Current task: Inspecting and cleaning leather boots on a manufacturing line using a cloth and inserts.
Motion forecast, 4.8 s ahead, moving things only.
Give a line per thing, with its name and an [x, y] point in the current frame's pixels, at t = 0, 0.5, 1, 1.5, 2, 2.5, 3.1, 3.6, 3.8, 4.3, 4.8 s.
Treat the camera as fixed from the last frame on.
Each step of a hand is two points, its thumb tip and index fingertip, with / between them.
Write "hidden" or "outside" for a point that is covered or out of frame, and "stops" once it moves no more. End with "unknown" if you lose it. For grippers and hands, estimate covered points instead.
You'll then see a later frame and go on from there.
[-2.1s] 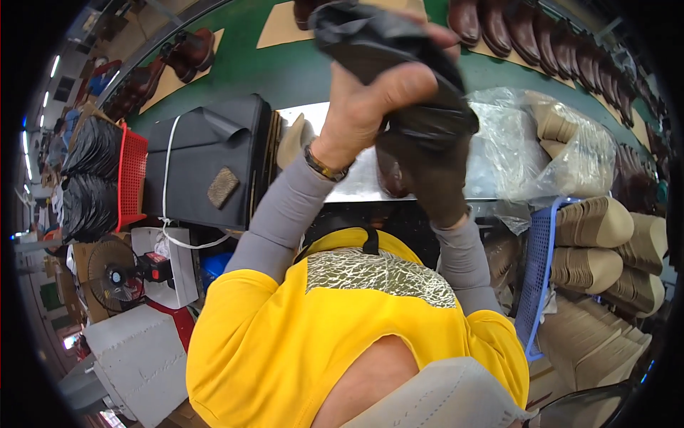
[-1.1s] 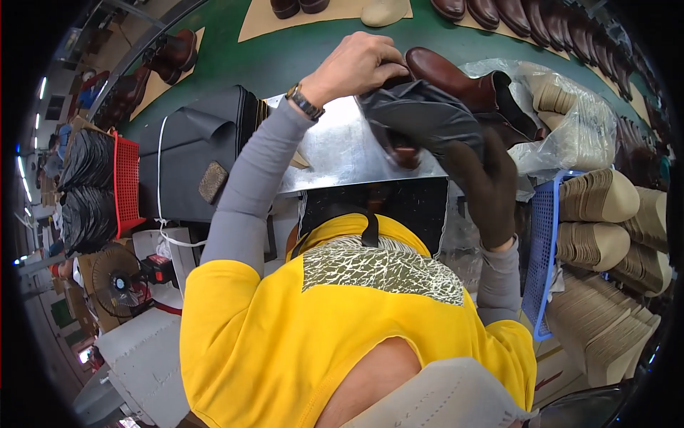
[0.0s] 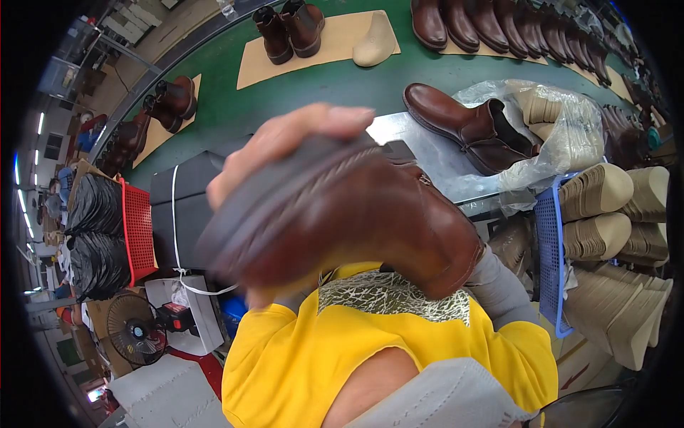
brown leather ankle boot: [347, 214] [363, 194] [386, 157] [397, 135] [379, 132] [371, 136] stops
beige molded shoe insert: [374, 42] [374, 42] [374, 42] [374, 42] [377, 45] [303, 22] [208, 192] [214, 193] [203, 178] [181, 180] hidden
black wrapping paper sheet: [184, 198] [184, 198] [184, 198] [184, 198] [184, 198] [184, 198] [184, 198] [182, 260] [154, 252] [144, 225] [209, 114]
small gray-brown block: [237, 228] [237, 228] [237, 228] [237, 228] [237, 228] [237, 228] [234, 235] [233, 219] [236, 246] [236, 227] [236, 227]
left hand: [247, 280]/[271, 115] [264, 328]/[236, 77] [282, 144]/[307, 40] [339, 96]/[328, 81] [364, 154]/[359, 133] [327, 134]/[280, 115] [214, 231]/[207, 212] [220, 232]/[212, 220] [201, 216]/[194, 208] [197, 216]/[184, 197] [243, 172]/[243, 149]
right hand: [404, 249]/[403, 232] [400, 221]/[393, 194] [441, 218]/[430, 198] [415, 161]/[407, 145] [374, 33]/[380, 3] [335, 21]/[327, 25] [253, 234]/[234, 232] [253, 213]/[230, 218] [256, 232]/[227, 236] [211, 203]/[209, 201] [274, 266]/[238, 169]

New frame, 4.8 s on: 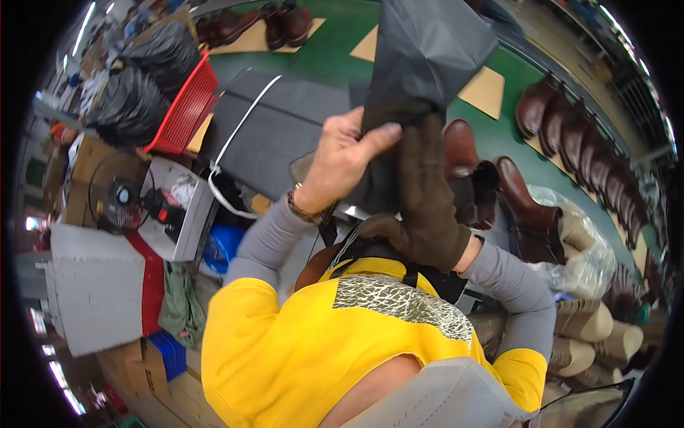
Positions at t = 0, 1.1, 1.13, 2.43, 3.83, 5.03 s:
brown leather ankle boot: [528, 214] [528, 214] [528, 214] hidden [525, 202] [541, 255]
black wrapping paper sheet: [422, 70] [547, 139] [541, 122] [560, 184] hidden hidden
left hand: [396, 131]/[401, 113] [554, 207]/[541, 87] [548, 182]/[536, 77] [582, 158]/[575, 127] [522, 224]/[555, 178] [502, 165]/[553, 150]
right hand: [367, 225]/[409, 128] [509, 202]/[544, 164] [514, 189]/[555, 155] [575, 237]/[581, 198] [527, 227]/[540, 218] [560, 185]/[566, 186]

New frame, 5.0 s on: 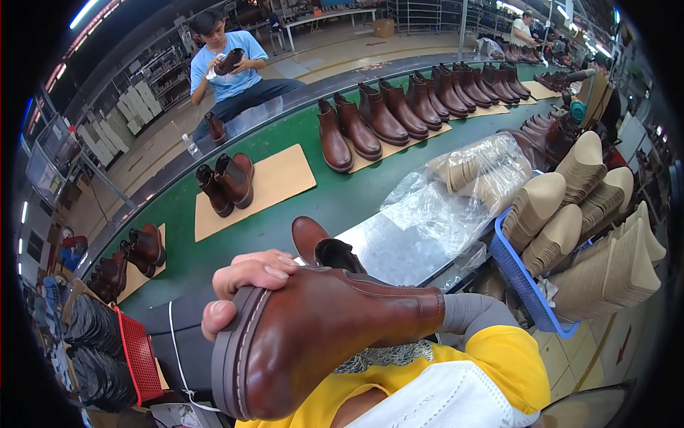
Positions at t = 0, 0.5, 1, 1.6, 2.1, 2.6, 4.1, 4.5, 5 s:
brown leather ankle boot: [323, 245] [323, 245] [323, 245] [336, 259] [359, 252] [342, 236] [263, 171] stops
brown leather ankle boot: [321, 332] [290, 262] [341, 261] [385, 236] [392, 230] [384, 231] [287, 159] stops
brown leather Chelsea boot: [333, 137] [333, 137] [333, 137] [333, 137] [333, 137] [333, 137] [328, 147] [336, 255] [341, 259]
brown leather Chelsea boot: [358, 129] [358, 129] [358, 129] [358, 129] [358, 129] [358, 129] [364, 127] [372, 240] [378, 245]
left hand: [227, 325]/[239, 283] [243, 314]/[190, 202] [299, 297]/[251, 207] [323, 253]/[324, 236] [355, 248]/[351, 229] [342, 283]/[330, 268] [342, 284]/[334, 272] [329, 242]/[325, 229] [332, 226]/[329, 231]
right hand: [319, 247]/[307, 257] [339, 234]/[347, 240] [383, 256]/[398, 251] [400, 269]/[402, 237] [396, 288]/[393, 266] [359, 214]/[363, 205] [341, 116]/[333, 115] [366, 246]/[356, 245] [376, 215]/[373, 217]

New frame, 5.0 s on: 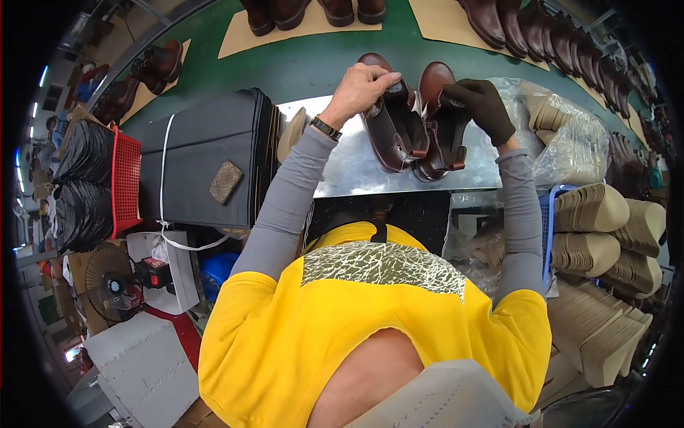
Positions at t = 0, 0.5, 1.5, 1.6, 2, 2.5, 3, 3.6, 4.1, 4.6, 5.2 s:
brown leather Chelsea boot: [389, 118] [395, 119] [392, 145] stops
brown leather Chelsea boot: [440, 123] [439, 123] [463, 130] stops
beige molded shoe insert: hidden hidden [655, 217] [658, 220] [500, 109] [467, 103] [418, 86] [171, 134] [185, 156] [194, 156] [176, 128]
beige molded shoe insert: hidden hidden hidden hidden hidden [651, 264] [655, 269] [495, 98] hidden hidden hidden
black wrapping paper sheet: [201, 160] [201, 160] [201, 160] [201, 160] [201, 160] [201, 160] [201, 160] [201, 160] [201, 160] [210, 191] [176, 168]
left hand: [397, 77]/[389, 82] [403, 87]/[395, 89] [396, 66]/[404, 66] [406, 64]/[412, 59] [487, 84]/[481, 56] [453, 88]/[447, 59] [393, 79]/[387, 49] [160, 129]/[145, 116] [199, 185]/[198, 166] [219, 195]/[204, 173] [170, 141]/[170, 139]
right hand: [452, 92]/[446, 93] [451, 99]/[437, 93] [658, 243]/[659, 234] [667, 246]/[670, 238] [630, 204]/[642, 175] [653, 277]/[652, 272] [658, 282]/[664, 281] [520, 121]/[515, 108] [250, 184]/[225, 179] [237, 170]/[215, 171] [197, 160]/[190, 152]

